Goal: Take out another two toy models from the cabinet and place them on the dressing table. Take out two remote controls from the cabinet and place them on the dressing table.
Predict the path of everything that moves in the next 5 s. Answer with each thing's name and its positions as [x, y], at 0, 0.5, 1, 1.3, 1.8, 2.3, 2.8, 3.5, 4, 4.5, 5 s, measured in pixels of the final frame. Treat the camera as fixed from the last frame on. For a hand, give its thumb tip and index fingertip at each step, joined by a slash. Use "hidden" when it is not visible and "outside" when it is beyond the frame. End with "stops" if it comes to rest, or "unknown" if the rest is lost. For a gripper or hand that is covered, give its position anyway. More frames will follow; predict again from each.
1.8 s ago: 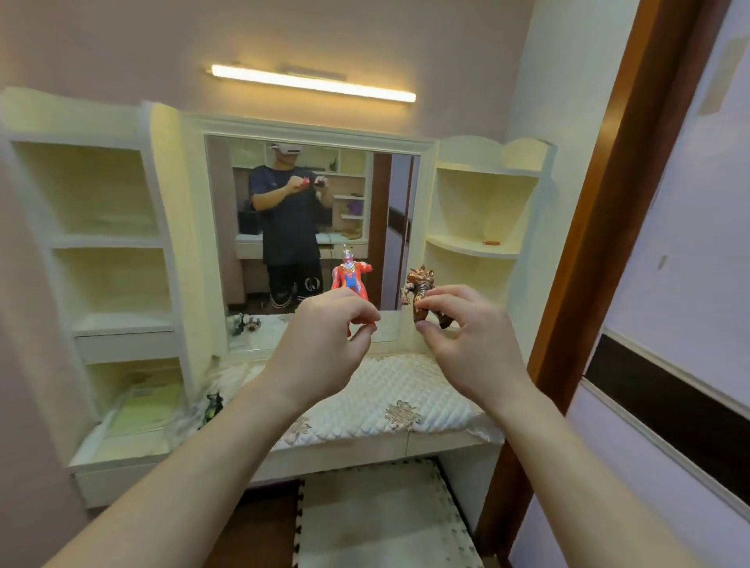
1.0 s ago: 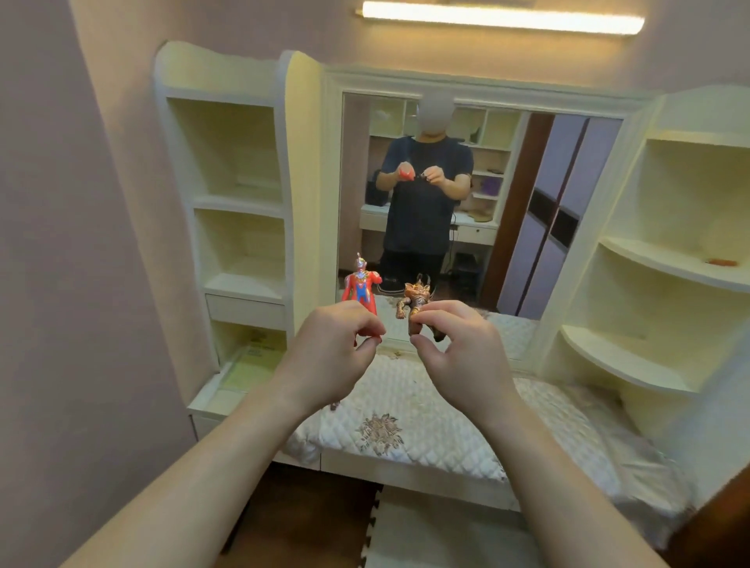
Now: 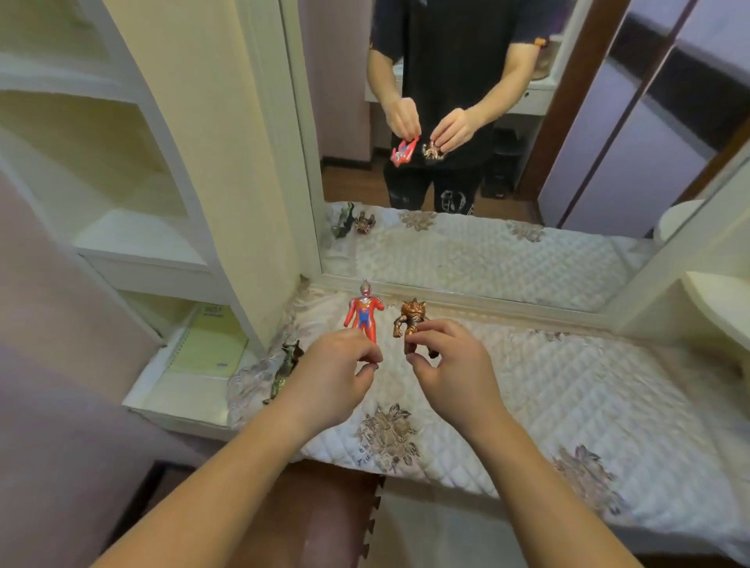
red and blue Ultraman figure: [364, 315] [365, 362] [352, 375] stops
bronze horned monster figure: [412, 323] [396, 366] [380, 384] [380, 385] stops
left hand: [373, 365]/[381, 362] [370, 398]/[376, 398] [356, 408]/[363, 407] [353, 411]/[359, 410] [351, 413]/[357, 412] [347, 414]/[354, 412] [360, 403]/[362, 384] [409, 374]/[393, 335] [441, 354]/[436, 313] [530, 425]/[536, 372] unknown
right hand: [409, 357]/[405, 343] [391, 392]/[389, 380] [377, 410]/[374, 399] [375, 414]/[372, 403] [376, 415]/[372, 407] [374, 416]/[370, 406] [387, 405]/[392, 382] [449, 380]/[459, 352] [506, 376]/[513, 351] [637, 509]/[648, 483] unknown

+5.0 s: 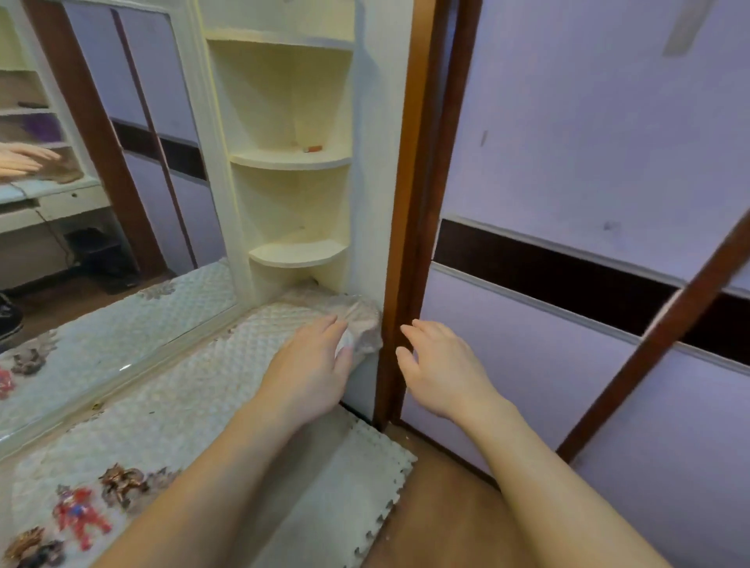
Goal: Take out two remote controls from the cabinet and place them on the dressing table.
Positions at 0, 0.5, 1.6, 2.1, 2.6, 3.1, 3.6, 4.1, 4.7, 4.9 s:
left hand: [350, 341]/[348, 317] [635, 381]/[626, 342] unknown
right hand: [401, 342]/[400, 323] [729, 414]/[716, 398] unknown

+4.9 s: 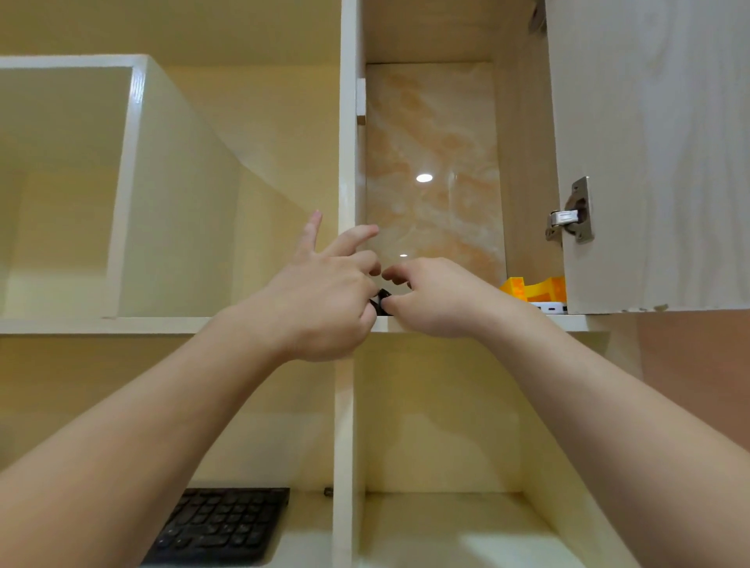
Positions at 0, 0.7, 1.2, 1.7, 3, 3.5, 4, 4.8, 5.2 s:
smaller black remote control: [376, 306] [372, 305] [370, 303] [377, 298] [392, 319] [273, 299] hidden hidden hidden
larger black remote control: [386, 301] [387, 299] [399, 296] [412, 291] [459, 287] [374, 279] hidden hidden hidden
left hand: [369, 291]/[375, 302] [386, 310]/[378, 315] [384, 313]/[379, 299] [377, 313]/[381, 299] [379, 362]/[388, 347] [272, 375]/[261, 355] unknown
right hand: [380, 293]/[381, 267] [394, 297]/[377, 280] [390, 311]/[378, 289] [402, 308]/[388, 289] [500, 316]/[484, 275] [407, 342]/[417, 264] unknown

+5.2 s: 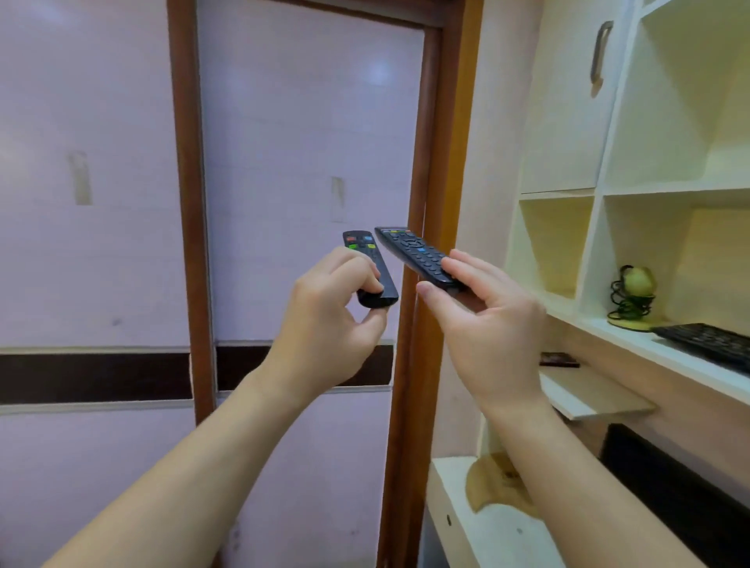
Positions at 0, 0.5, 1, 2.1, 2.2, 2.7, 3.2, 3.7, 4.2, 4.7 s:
smaller black remote control: [370, 268] [43, 327] outside hidden hidden hidden hidden hidden hidden hidden
larger black remote control: [421, 258] [171, 307] outside outside outside outside outside outside outside outside
left hand: [382, 304]/[375, 294] [114, 359]/[98, 350] outside outside unknown
right hand: [423, 284]/[448, 249] [176, 335]/[201, 302] outside outside outside outside outside outside outside outside

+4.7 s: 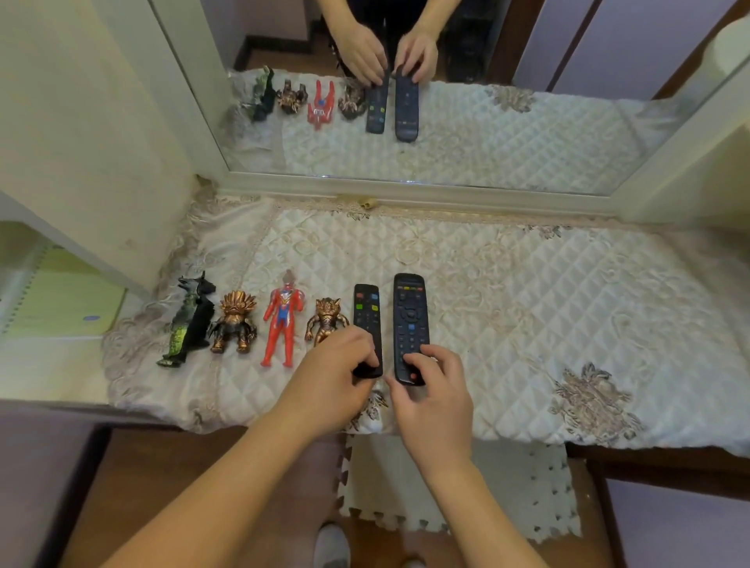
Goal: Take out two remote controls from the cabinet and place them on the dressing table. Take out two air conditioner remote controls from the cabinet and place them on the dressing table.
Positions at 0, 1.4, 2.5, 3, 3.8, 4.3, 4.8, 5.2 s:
smaller black remote control: [367, 329] [370, 332] hidden hidden [369, 346] [369, 346] hidden hidden
left hand: [369, 376]/[371, 368] [373, 391]/[381, 376] [545, 405]/[504, 315] unknown
right hand: [390, 379]/[406, 358] [396, 391]/[410, 364] outside/[693, 355] unknown

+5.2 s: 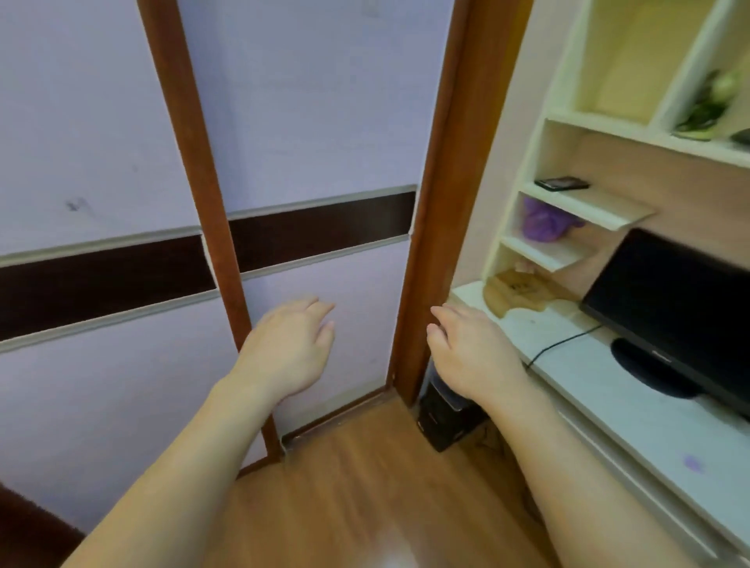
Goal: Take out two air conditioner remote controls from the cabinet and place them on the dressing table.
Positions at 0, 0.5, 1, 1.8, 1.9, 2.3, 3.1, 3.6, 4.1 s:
left hand: [331, 318]/[331, 296] [553, 329]/[557, 311] outside outside outside outside unknown
right hand: [433, 319]/[431, 315] [688, 380]/[677, 367] outside outside outside unknown

